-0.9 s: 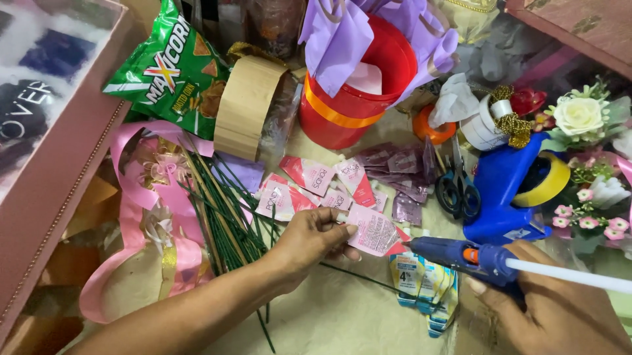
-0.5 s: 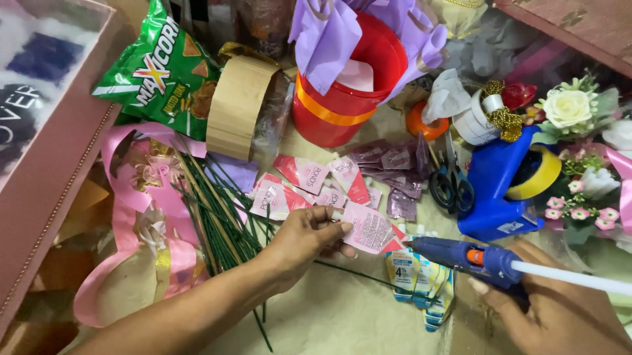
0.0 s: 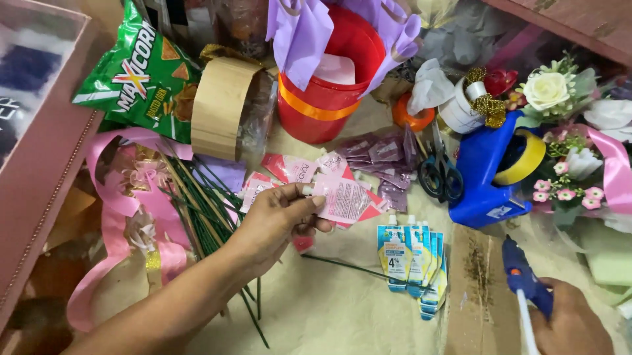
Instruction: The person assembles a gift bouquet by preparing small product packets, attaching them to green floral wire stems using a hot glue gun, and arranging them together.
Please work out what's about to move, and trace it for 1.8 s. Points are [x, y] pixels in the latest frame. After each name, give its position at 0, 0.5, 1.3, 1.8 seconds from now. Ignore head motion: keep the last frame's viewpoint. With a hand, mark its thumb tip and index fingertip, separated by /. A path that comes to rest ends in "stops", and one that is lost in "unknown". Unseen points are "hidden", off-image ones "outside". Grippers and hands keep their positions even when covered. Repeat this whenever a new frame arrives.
pink Pond's sachet: [344, 199] [296, 202] [314, 230] [312, 233]
blue hot glue gun: [521, 276] [499, 281] stops
green floral wire stem: [359, 269] [359, 269] [371, 247] [366, 247]
left hand: [323, 199]/[313, 202] [277, 204]/[277, 206] [295, 231]/[284, 231] [293, 232]/[292, 230]
right hand: [533, 307]/[540, 280] [428, 297]/[424, 268] [393, 258]/[389, 261] [383, 255]/[379, 255]

